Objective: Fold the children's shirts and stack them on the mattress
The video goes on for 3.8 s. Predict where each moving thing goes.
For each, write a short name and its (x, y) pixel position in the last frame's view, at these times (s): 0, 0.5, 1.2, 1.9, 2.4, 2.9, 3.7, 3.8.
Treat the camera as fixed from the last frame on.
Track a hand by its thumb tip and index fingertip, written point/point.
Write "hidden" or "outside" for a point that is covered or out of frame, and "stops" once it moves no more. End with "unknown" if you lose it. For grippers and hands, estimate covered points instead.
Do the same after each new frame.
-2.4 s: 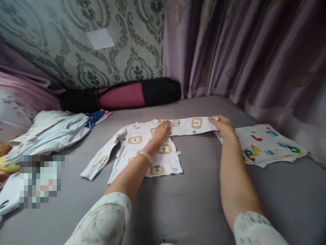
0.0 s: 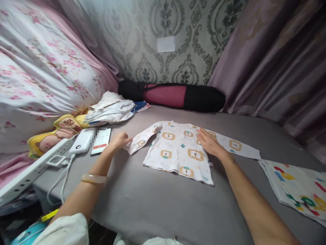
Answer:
left hand: (134, 138)/(130, 139) (133, 138)/(129, 138) (128, 114)/(129, 113) (148, 132)/(146, 136) (155, 143)/(152, 147) (145, 128)/(147, 129) (144, 126)/(143, 121) (144, 126)/(142, 121)
right hand: (198, 135)/(195, 131) (169, 134)/(168, 130) (157, 126)/(158, 121) (158, 123)/(157, 122) (155, 125)/(158, 121) stops

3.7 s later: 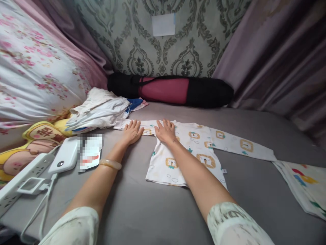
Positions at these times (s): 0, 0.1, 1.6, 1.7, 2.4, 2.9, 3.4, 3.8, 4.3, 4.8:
left hand: (143, 128)/(140, 122) (143, 128)/(140, 123) (151, 169)/(143, 173) (150, 169)/(142, 174) (182, 156)/(178, 144) (176, 150)/(170, 138) (179, 148)/(173, 141) (193, 153)/(187, 142) (196, 145)/(190, 142) (207, 136)/(208, 131)
right hand: (156, 127)/(158, 121) (155, 127)/(158, 121) (222, 185)/(230, 192) (223, 186)/(230, 192) (190, 160)/(191, 147) (193, 157)/(201, 145) (194, 154)/(198, 146) (245, 138)/(248, 136) (254, 146)/(266, 148) (257, 150)/(261, 148)

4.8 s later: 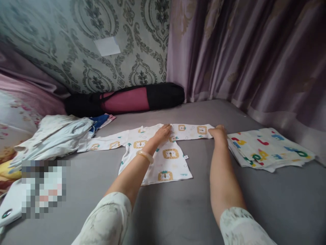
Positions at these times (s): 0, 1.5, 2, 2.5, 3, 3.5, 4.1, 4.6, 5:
left hand: (171, 131)/(173, 127) (150, 124)/(151, 127) (146, 128)/(145, 131) (138, 130)/(137, 130) (134, 135)/(130, 128) (134, 138)/(138, 134) (135, 135)/(137, 133) stops
right hand: (209, 131)/(213, 129) (161, 119)/(162, 115) (186, 111)/(175, 113) (183, 113)/(176, 117) (166, 132)/(165, 126) (165, 134)/(165, 128) (173, 124)/(174, 127) (171, 126)/(173, 125) (172, 124)/(174, 122)

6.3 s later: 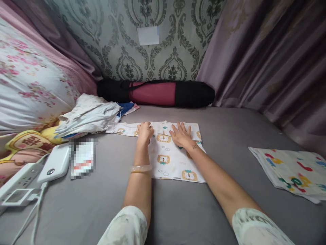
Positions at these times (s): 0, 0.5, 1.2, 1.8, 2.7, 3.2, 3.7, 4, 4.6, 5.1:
left hand: (151, 127)/(152, 125) (151, 128)/(151, 126) (135, 126)/(133, 125) (125, 129)/(115, 130) unknown

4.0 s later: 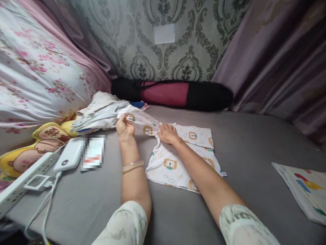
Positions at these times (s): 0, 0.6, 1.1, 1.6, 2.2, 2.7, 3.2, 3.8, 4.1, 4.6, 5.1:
left hand: (126, 113)/(125, 112) (147, 103)/(144, 104) (181, 115)/(178, 113) (164, 117)/(164, 116) (164, 134)/(167, 124) (166, 131)/(167, 124) (179, 133)/(180, 129) (176, 131)/(168, 125) (174, 129)/(167, 124) (174, 129)/(166, 124) (184, 131)/(181, 125)
right hand: (158, 132)/(159, 126) (155, 132)/(159, 123) (200, 125)/(186, 126) (199, 125)/(191, 126) (204, 131)/(202, 130) (207, 135)/(205, 132) (182, 138)/(181, 129) (189, 136)/(193, 129) (197, 135)/(202, 130) (198, 134)/(206, 131) (188, 133)/(188, 127)

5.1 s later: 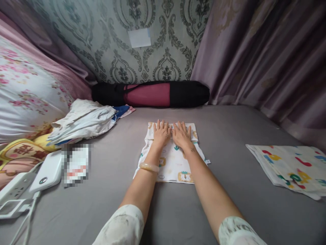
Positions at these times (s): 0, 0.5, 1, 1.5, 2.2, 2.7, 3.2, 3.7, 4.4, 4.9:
left hand: (170, 128)/(167, 122) (167, 129)/(164, 123) (167, 131)/(163, 125) (159, 140)/(155, 132) (150, 141)/(148, 143) (148, 138)/(147, 140) (144, 139)/(144, 135) (160, 143)/(156, 134) (156, 162)/(156, 149) (145, 181)/(147, 176)
right hand: (173, 129)/(174, 124) (172, 131)/(171, 125) (170, 133)/(169, 127) (179, 142)/(178, 134) (196, 146)/(196, 146) (194, 140)/(198, 142) (202, 144)/(199, 140) (185, 145)/(187, 136) (193, 162)/(191, 149) (210, 186)/(203, 182)

